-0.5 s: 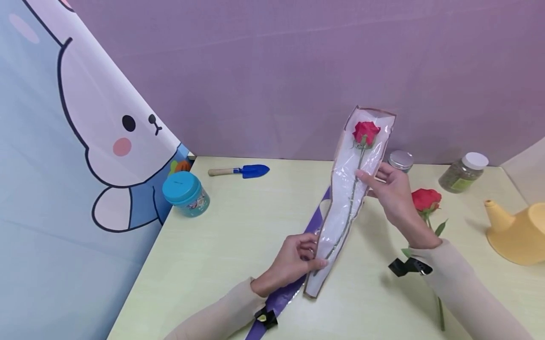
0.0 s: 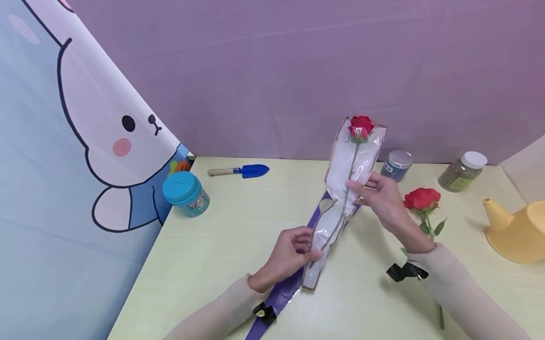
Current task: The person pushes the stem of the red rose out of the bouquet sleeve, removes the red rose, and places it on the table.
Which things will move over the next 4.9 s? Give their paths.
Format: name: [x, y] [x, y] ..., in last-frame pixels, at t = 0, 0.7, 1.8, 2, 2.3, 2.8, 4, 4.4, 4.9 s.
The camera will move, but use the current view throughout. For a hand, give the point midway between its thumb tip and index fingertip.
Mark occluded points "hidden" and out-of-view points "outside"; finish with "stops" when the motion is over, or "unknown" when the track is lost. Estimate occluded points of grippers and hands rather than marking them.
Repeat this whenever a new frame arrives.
red rose with bare stem: [350, 177] [340, 170] [374, 153] [370, 155] [362, 159] [356, 163] [371, 163] [369, 162] [359, 153]
white and clear bouquet sleeve: [340, 196] [330, 200] [348, 188] [345, 191] [336, 198] [332, 201] [331, 202] [329, 203] [323, 203]
left hand: [320, 247] [314, 239] [316, 242] [316, 224] [318, 218] [315, 220] [315, 235] [314, 232] [314, 224]
right hand: [348, 181] [335, 197] [362, 175] [358, 177] [351, 182] [351, 179] [363, 166] [359, 170] [347, 175]

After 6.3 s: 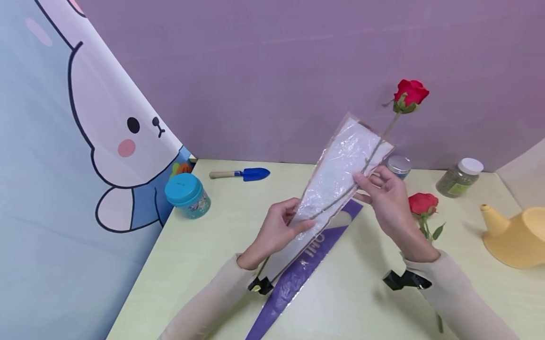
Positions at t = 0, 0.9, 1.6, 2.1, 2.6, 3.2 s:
red rose with bare stem: [374, 153] [369, 175] [368, 187] [380, 181] [439, 159] [430, 193]
white and clear bouquet sleeve: [323, 196] [317, 213] [315, 225] [301, 229] [282, 225] [267, 224]
left hand: [313, 217] [308, 223] [306, 233] [290, 234] [267, 228] [259, 219]
right hand: [357, 173] [368, 166] [383, 166] [405, 153] [461, 141] [446, 166]

